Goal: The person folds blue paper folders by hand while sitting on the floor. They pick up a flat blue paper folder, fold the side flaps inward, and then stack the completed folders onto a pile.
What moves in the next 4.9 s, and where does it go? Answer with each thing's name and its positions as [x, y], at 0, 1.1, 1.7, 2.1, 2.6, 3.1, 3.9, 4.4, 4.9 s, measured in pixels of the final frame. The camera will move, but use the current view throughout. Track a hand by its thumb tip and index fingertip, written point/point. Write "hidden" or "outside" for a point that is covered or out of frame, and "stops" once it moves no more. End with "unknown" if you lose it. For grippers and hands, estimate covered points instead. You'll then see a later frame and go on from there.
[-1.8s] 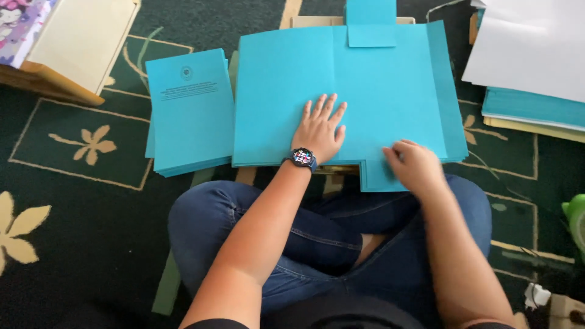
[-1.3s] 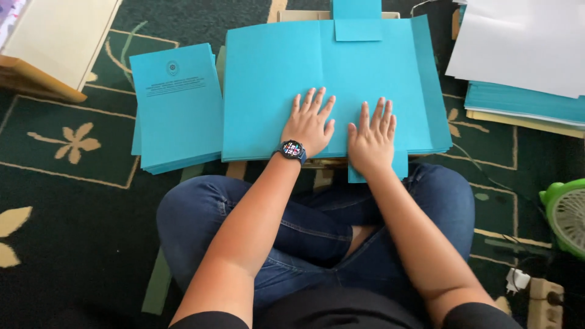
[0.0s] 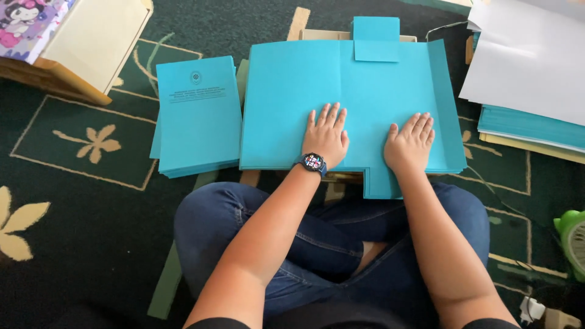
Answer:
left hand: [344, 134]/[346, 111] [375, 56]/[370, 35] [389, 59]/[383, 35] [375, 51]/[361, 30] [356, 105]/[356, 95] [267, 97]/[244, 99] [260, 92]/[240, 90] [259, 97]/[245, 91] [263, 98]/[244, 97]
right hand: [393, 126]/[418, 117] [391, 124]/[414, 108] [390, 124]/[414, 109] [391, 124]/[417, 110] [386, 126]/[411, 113] [458, 116]/[475, 113] [452, 121]/[445, 118] [446, 121]/[445, 117] [447, 121]/[446, 118]

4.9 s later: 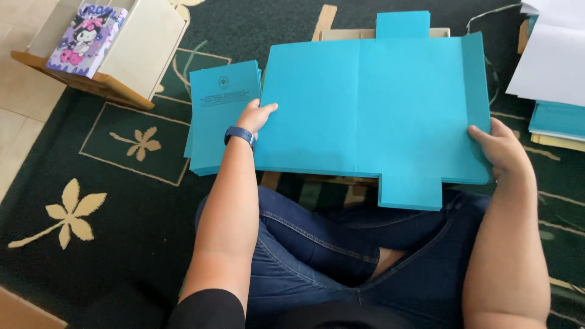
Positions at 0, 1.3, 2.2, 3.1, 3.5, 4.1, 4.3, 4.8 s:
stack of opened blue folders: [366, 112] [354, 112] stops
left hand: [275, 102]/[259, 101] [338, 121]/[330, 96] [340, 120]/[331, 93] [338, 121]/[326, 94] [338, 119]/[329, 93] [188, 113]/[191, 108] [191, 143]/[196, 147] [183, 143]/[189, 148]
right hand: [471, 123]/[472, 119] [381, 129]/[396, 108] [361, 81]/[367, 60] [357, 63]/[369, 43] [355, 81]/[371, 58] [271, 136]/[274, 124] [226, 160]/[240, 139] [237, 165]/[252, 147]

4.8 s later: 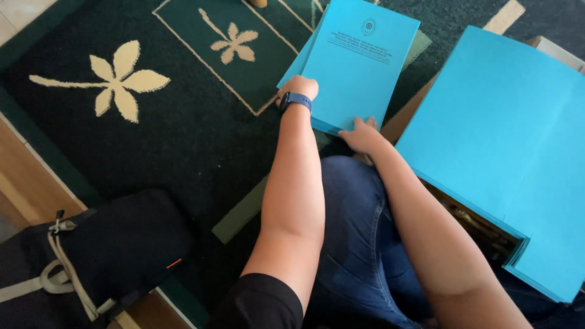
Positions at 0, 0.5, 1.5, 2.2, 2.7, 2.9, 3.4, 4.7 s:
blue paper folder with printed cover: [355, 66] [361, 28] outside outside outside outside outside [555, 158]
left hand: [307, 81]/[301, 87] [323, 45]/[325, 29] [532, 207]/[544, 175] [536, 222]/[550, 181] [533, 222]/[550, 182] [533, 223]/[549, 181] [536, 225]/[549, 181] [577, 108]/outside
right hand: [337, 134]/[357, 121] [366, 100]/[372, 96] outside outside outside outside outside [537, 207]/[521, 188]

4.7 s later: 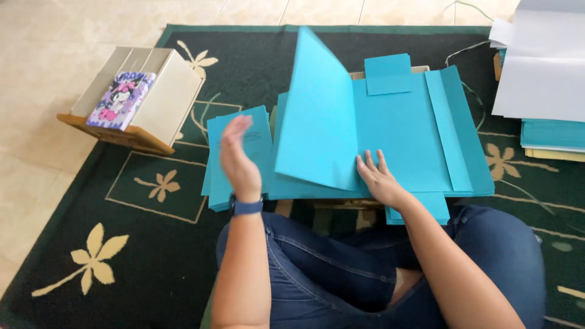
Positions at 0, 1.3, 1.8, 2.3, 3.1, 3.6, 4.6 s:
blue paper folder with printed cover: [358, 130] [372, 139] [363, 136] stops
left hand: [234, 133]/[248, 114] [362, 154]/[370, 138] stops
right hand: [360, 166]/[358, 158] [415, 165]/[434, 154] [427, 142]/[438, 125] [444, 167]/[451, 146] [426, 106]/[434, 89] [426, 104]/[436, 87] [440, 192]/[438, 211]

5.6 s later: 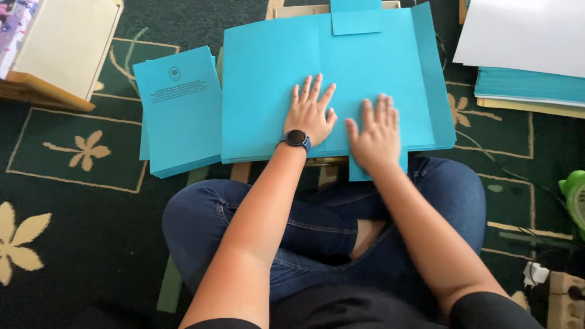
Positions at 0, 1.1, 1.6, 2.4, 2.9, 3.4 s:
left hand: [330, 110]/[334, 86] [340, 67]/[325, 44] [341, 49]/[325, 23] [340, 104]/[333, 81] [313, 36]/[305, 18] [323, 27]/[311, 9]
right hand: [348, 120]/[370, 101] [379, 113]/[392, 91] [380, 108]/[393, 86] [380, 116]/[395, 95] [375, 113]/[388, 89] [379, 107]/[390, 85]

